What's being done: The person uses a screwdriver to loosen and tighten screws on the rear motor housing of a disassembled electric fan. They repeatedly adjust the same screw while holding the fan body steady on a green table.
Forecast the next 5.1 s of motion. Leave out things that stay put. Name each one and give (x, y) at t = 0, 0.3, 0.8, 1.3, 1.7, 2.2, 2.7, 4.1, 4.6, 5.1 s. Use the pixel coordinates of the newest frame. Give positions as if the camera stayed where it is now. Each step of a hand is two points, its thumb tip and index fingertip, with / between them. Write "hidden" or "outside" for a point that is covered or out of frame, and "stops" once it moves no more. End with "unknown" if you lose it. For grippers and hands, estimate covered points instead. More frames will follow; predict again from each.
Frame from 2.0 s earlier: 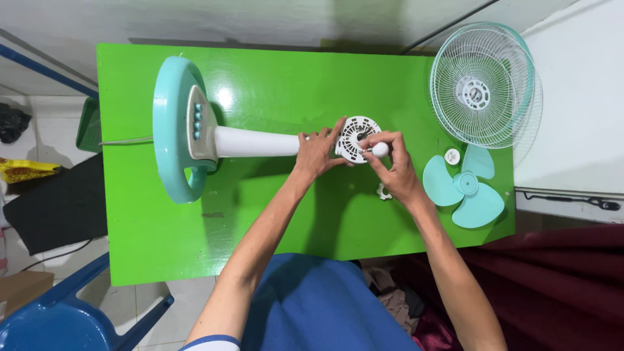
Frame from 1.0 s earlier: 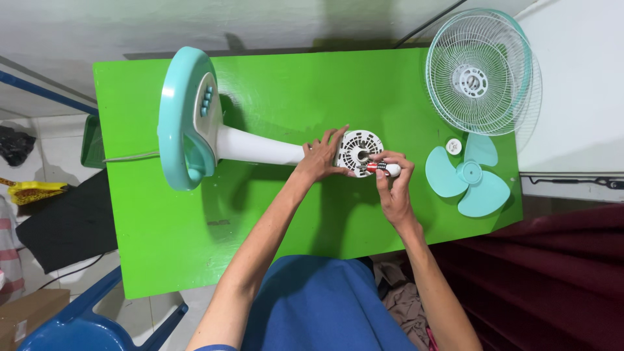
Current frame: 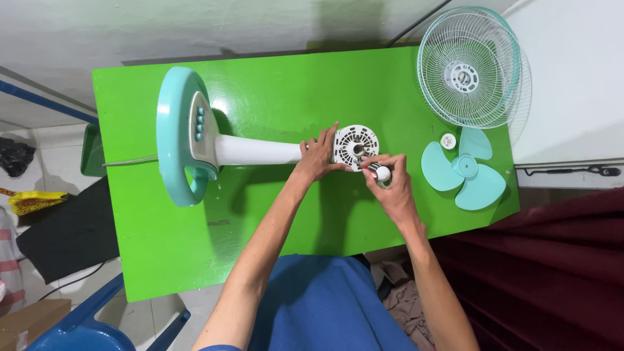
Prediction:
screwdriver with red and white handle: (376, 171) (380, 171) (378, 176) (378, 177) (377, 173) (379, 158) (374, 141) (373, 115) (374, 121) (375, 121)
left hand: (348, 172)/(335, 123) (349, 173)/(336, 124) (350, 172)/(332, 122) (306, 126)/(291, 91) (191, 118)/(170, 113) (179, 142)/(170, 140) (188, 161)/(168, 155) (186, 160)/(161, 157) stops
right hand: (364, 171)/(384, 163) (368, 168)/(382, 162) (370, 180)/(377, 165) (370, 181)/(377, 168) (371, 176)/(379, 165) (372, 160)/(379, 150) (365, 140)/(375, 131) (371, 117)/(371, 98) (364, 123)/(376, 102) (361, 121)/(375, 110)

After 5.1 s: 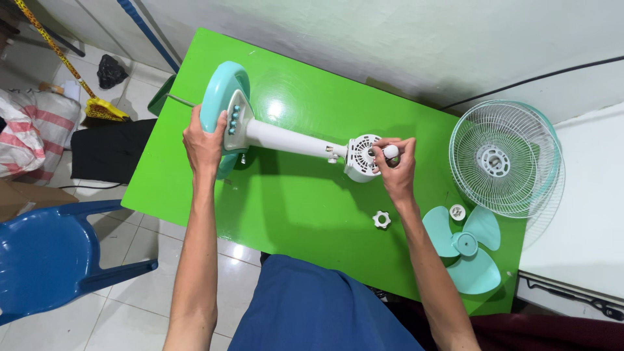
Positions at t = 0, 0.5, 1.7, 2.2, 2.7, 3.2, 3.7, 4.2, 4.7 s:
left hand: (226, 113)/(209, 106) (230, 117)/(203, 104) (367, 184)/(366, 151) stops
right hand: (376, 149)/(391, 146) (376, 154)/(384, 152) (381, 156)/(390, 153) (381, 163)/(394, 151) (386, 156)/(390, 143) (391, 157)/(389, 142) (388, 159)/(393, 146) (383, 157)/(395, 147) (378, 160)/(392, 153)

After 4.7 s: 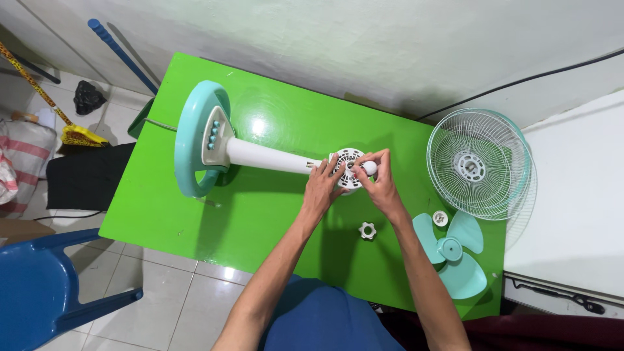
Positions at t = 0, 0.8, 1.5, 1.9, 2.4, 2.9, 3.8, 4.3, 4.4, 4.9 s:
left hand: (346, 191)/(345, 164) (347, 191)/(345, 164) (347, 190)/(345, 163) (346, 190)/(344, 162) (346, 191)/(344, 164) (346, 191)/(345, 163) (348, 191)/(346, 160) (346, 199)/(333, 153) stops
right hand: (355, 168)/(368, 160) (364, 159)/(367, 144) (365, 168)/(363, 152) (356, 166)/(368, 161) (367, 161)/(361, 153) (374, 167)/(367, 149) (368, 161)/(361, 155) (362, 171)/(370, 165) (362, 170)/(371, 166) (361, 169)/(358, 159)

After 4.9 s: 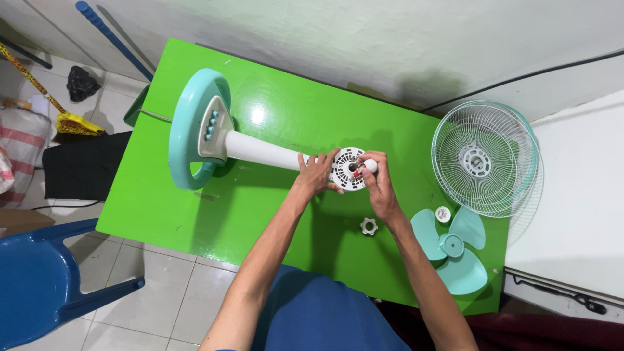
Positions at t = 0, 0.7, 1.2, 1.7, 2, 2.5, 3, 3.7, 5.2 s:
white and teal fan body: (259, 151) (260, 155) (255, 164) (256, 163) (256, 164) (256, 165) (257, 165) (256, 164) (252, 170)
screwdriver with red and white handle: (365, 169) (366, 180) (370, 165) (366, 167) (356, 170) (361, 173) (360, 169) (360, 170) (350, 175)
left hand: (342, 196)/(337, 149) (332, 196)/(332, 158) (334, 191)/(328, 156) (334, 190)/(327, 156) (334, 190)/(327, 156) (335, 191)/(327, 157) (335, 191)/(327, 159) (334, 191)/(326, 159) (330, 193)/(323, 162)
right hand: (365, 169)/(363, 159) (357, 175)/(365, 170) (366, 166)/(369, 156) (362, 171)/(364, 156) (350, 175)/(353, 164) (357, 174)/(361, 160) (354, 174)/(356, 162) (354, 174)/(362, 167) (360, 189)/(350, 166)

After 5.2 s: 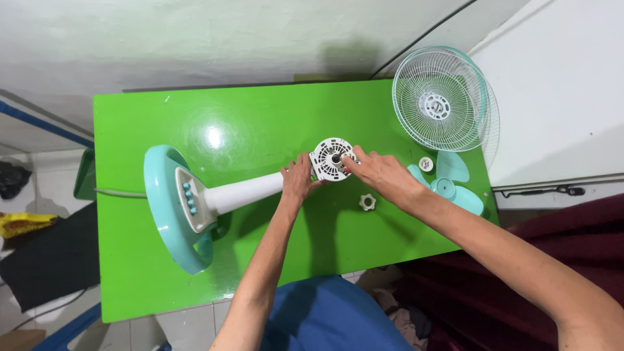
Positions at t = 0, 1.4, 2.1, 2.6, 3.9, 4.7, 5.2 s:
screwdriver with red and white handle: (351, 164) (350, 173) (352, 177) (352, 174) (352, 174) (358, 172) (355, 168)
right hand: (365, 174)/(349, 156) (369, 182)/(358, 167) (371, 182)/(365, 172) (345, 180)/(364, 165) (351, 183)/(360, 170) (352, 179)/(358, 164) (347, 171)/(347, 164)

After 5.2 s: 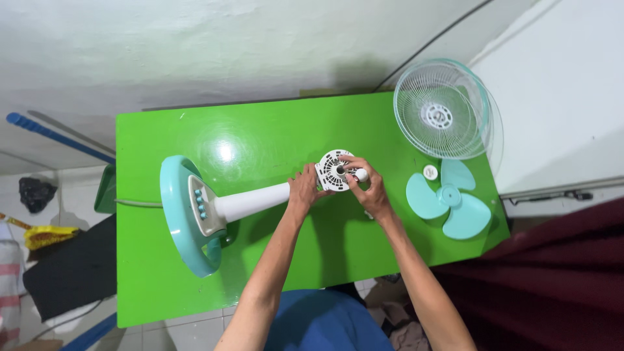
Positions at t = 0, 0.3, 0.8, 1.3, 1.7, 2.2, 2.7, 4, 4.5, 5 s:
screwdriver with red and white handle: (355, 175) (356, 162) (357, 158) (352, 154) (367, 154) (353, 153) (350, 153) (356, 151) (361, 142) (353, 151)
left hand: (332, 195)/(313, 168) (332, 194)/(311, 168) (335, 191)/(320, 147) (343, 184)/(331, 150) stops
right hand: (347, 178)/(347, 171) (355, 165)/(349, 161) (357, 155)/(352, 156) (349, 162)/(345, 148) (354, 156)/(367, 143) (358, 148)/(342, 150) (347, 154)/(348, 146) (359, 149)/(348, 145) (351, 137)/(362, 134) (345, 157)/(349, 145)

